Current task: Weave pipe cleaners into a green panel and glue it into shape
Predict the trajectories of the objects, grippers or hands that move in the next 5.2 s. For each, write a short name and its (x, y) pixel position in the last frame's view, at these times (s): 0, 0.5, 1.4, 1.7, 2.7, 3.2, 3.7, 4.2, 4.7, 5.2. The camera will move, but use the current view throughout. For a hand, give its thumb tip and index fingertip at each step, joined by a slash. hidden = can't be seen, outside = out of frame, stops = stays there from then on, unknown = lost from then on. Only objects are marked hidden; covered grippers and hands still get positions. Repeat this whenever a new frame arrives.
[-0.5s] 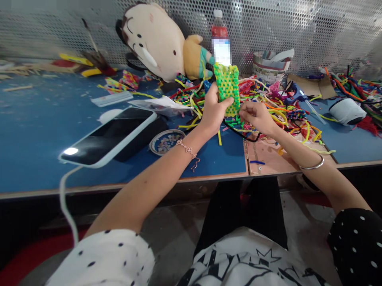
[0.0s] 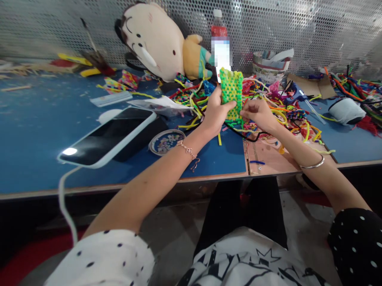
green and yellow woven pipe cleaner panel: (232, 95) (233, 96) (240, 91) (246, 90) (248, 92) (250, 88) (248, 91) (250, 90) (249, 90) (249, 95)
left hand: (236, 102)/(235, 87) (238, 104)/(237, 90) (240, 108)/(239, 89) (240, 109)/(241, 95) (246, 104)/(243, 107) (247, 103)/(243, 103) (243, 98)/(239, 106) (243, 98)/(236, 105) (241, 97)/(234, 99) (253, 111)/(246, 108)
right hand: (237, 114)/(245, 117) (233, 115)/(245, 116) (240, 100)/(251, 106) (246, 93)/(256, 101) (244, 99)/(248, 101) (244, 99)/(247, 101) (242, 100)/(245, 103) (239, 105)/(245, 108) (238, 105)/(242, 107) (246, 98)/(248, 100)

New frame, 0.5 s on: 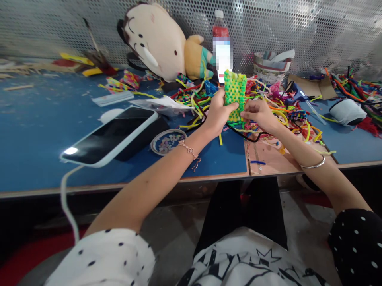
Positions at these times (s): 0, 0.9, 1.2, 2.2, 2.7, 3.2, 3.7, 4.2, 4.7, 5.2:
green and yellow woven pipe cleaner panel: (235, 96) (241, 91) (247, 90) (249, 92) (251, 89) (249, 91) (251, 91) (251, 91) (250, 96) (249, 97)
left hand: (239, 105)/(238, 91) (241, 108)/(240, 89) (241, 110)/(243, 96) (248, 105)/(244, 107) (249, 103)/(244, 103) (245, 99)/(241, 106) (244, 99)/(237, 105) (243, 97)/(236, 99) (254, 112)/(248, 109) (251, 108)/(245, 113)
right hand: (234, 115)/(246, 117) (242, 101)/(252, 106) (248, 94)/(257, 102) (246, 99)/(249, 101) (245, 99)/(248, 102) (243, 100)/(247, 104) (240, 105)/(246, 108) (239, 105)/(243, 107) (247, 98)/(249, 100) (243, 101)/(249, 107)

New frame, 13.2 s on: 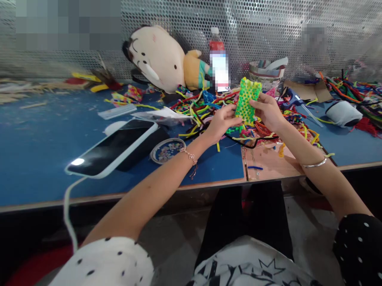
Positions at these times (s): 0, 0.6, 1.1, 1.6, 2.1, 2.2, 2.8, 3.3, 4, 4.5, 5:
left hand: (243, 118)/(242, 111) (245, 122)/(244, 117) (244, 119)/(242, 120) (248, 120)/(243, 120) (243, 121)/(239, 125) (243, 121)/(239, 125) (246, 122)/(242, 121) (249, 116)/(239, 125) (251, 115)/(238, 125) (248, 114)/(237, 125) (252, 122)/(239, 124)
right hand: (246, 101)/(244, 98) (246, 101)/(247, 101) (245, 101)/(247, 101) (245, 101)/(247, 101) (236, 114)/(241, 98) (236, 114)/(241, 97) (240, 109)/(245, 98) (240, 112)/(245, 104) (241, 102)/(245, 108) stops

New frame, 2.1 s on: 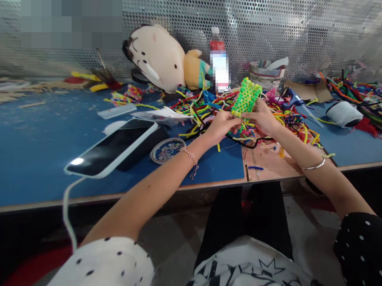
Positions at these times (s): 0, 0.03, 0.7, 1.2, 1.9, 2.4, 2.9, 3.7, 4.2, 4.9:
left hand: (244, 121)/(240, 125) (244, 121)/(240, 125) (246, 122)/(243, 122) (250, 116)/(240, 125) (252, 115)/(238, 125) (249, 114)/(238, 125) (253, 122)/(240, 124) (250, 116)/(241, 119) (247, 116)/(240, 115) (244, 116)/(244, 120)
right hand: (237, 114)/(241, 98) (237, 114)/(242, 97) (241, 109)/(246, 98) (241, 112)/(246, 104) (242, 102)/(245, 108) (241, 105)/(245, 110) (241, 103)/(245, 108) (241, 107)/(250, 108) (242, 106)/(249, 108) (239, 108)/(249, 109)

